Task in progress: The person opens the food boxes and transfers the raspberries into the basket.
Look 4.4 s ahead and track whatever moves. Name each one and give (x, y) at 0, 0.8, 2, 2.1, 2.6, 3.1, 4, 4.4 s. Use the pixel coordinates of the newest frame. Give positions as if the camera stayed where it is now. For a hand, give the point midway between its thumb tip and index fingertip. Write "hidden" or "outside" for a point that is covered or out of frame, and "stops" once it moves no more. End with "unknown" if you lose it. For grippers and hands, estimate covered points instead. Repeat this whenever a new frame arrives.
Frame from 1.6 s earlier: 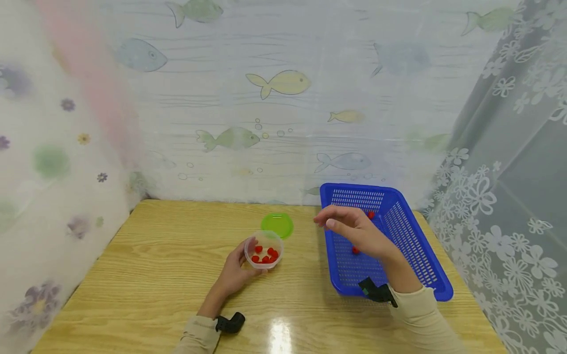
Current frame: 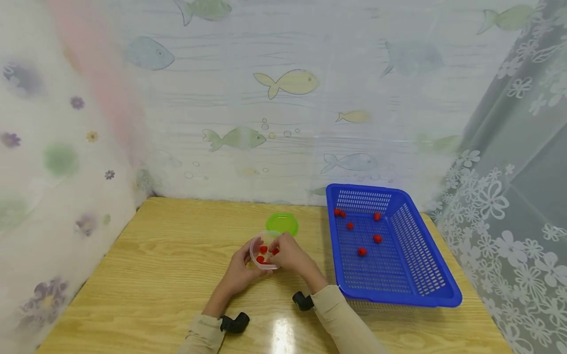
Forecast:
red raspberry: hidden hidden (265, 251) (264, 247) (274, 231) (276, 227) (297, 229) (343, 219)
right hand: (267, 260) (268, 261) (259, 251) (261, 247) (268, 229) (272, 227) (295, 229) (341, 220)

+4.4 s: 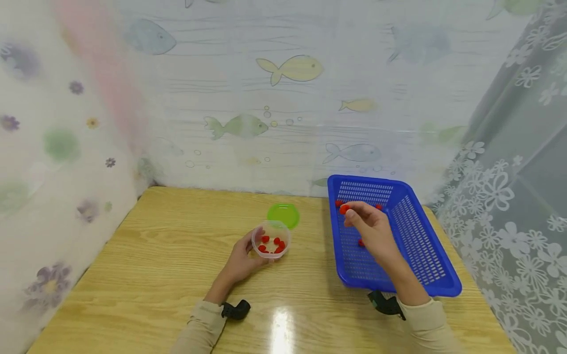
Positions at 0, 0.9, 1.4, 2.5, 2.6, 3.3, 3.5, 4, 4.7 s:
red raspberry: (345, 209) (385, 193) (383, 199) (372, 235) stops
right hand: (342, 211) (383, 192) (382, 193) (309, 217) (295, 225) (264, 237) (261, 241) (261, 246) (265, 252)

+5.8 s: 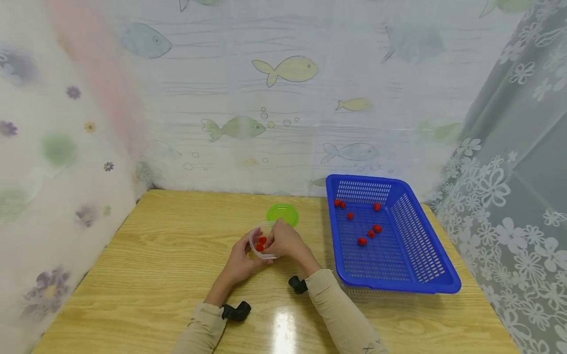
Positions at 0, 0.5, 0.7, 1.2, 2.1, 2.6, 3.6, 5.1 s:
red raspberry: (259, 246) (263, 241) (265, 239) (267, 230) (272, 218) (281, 218) (359, 197) (364, 234)
right hand: (264, 252) (262, 246) (261, 241) (266, 230) (271, 217) (280, 218) (357, 199) (379, 189)

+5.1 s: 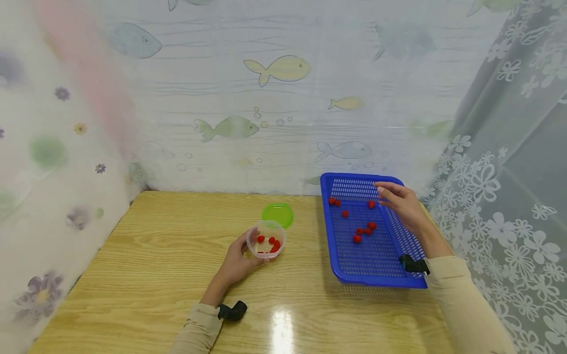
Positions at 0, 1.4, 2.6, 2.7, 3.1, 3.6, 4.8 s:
red raspberry: (260, 239) (260, 239) (260, 239) (260, 239) (255, 242) (254, 234) (266, 220)
right hand: (372, 187) (268, 232) (257, 244) (256, 244) (255, 245) (254, 237) (265, 221)

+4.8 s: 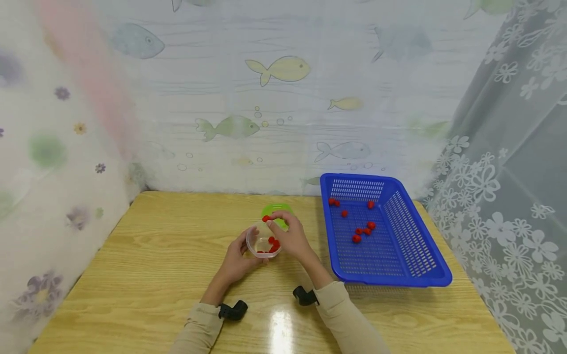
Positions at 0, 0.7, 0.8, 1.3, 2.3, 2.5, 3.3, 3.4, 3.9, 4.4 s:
red raspberry: (267, 219) (269, 215) (274, 214) (327, 208) (379, 194) (380, 194) (362, 249) stops
right hand: (265, 220) (268, 217) (273, 217) (327, 212) (378, 197) (380, 196) (381, 195) (379, 193) (333, 215) (282, 246)

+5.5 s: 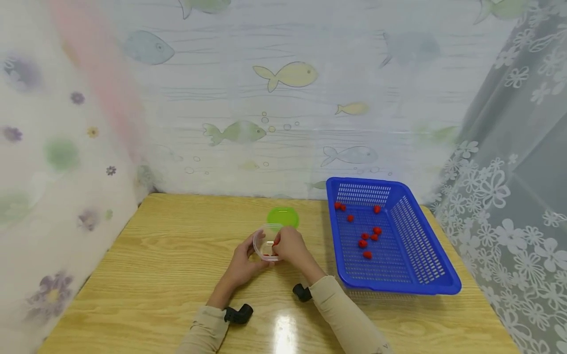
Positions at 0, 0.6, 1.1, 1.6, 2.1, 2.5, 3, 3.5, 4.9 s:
red raspberry: (276, 242) (270, 234) (276, 231) (328, 229) (384, 200) (388, 195) (381, 251) stops
right hand: (273, 249) (267, 236) (273, 231) (326, 230) (381, 201) (385, 197) (381, 197) (318, 232) (279, 251)

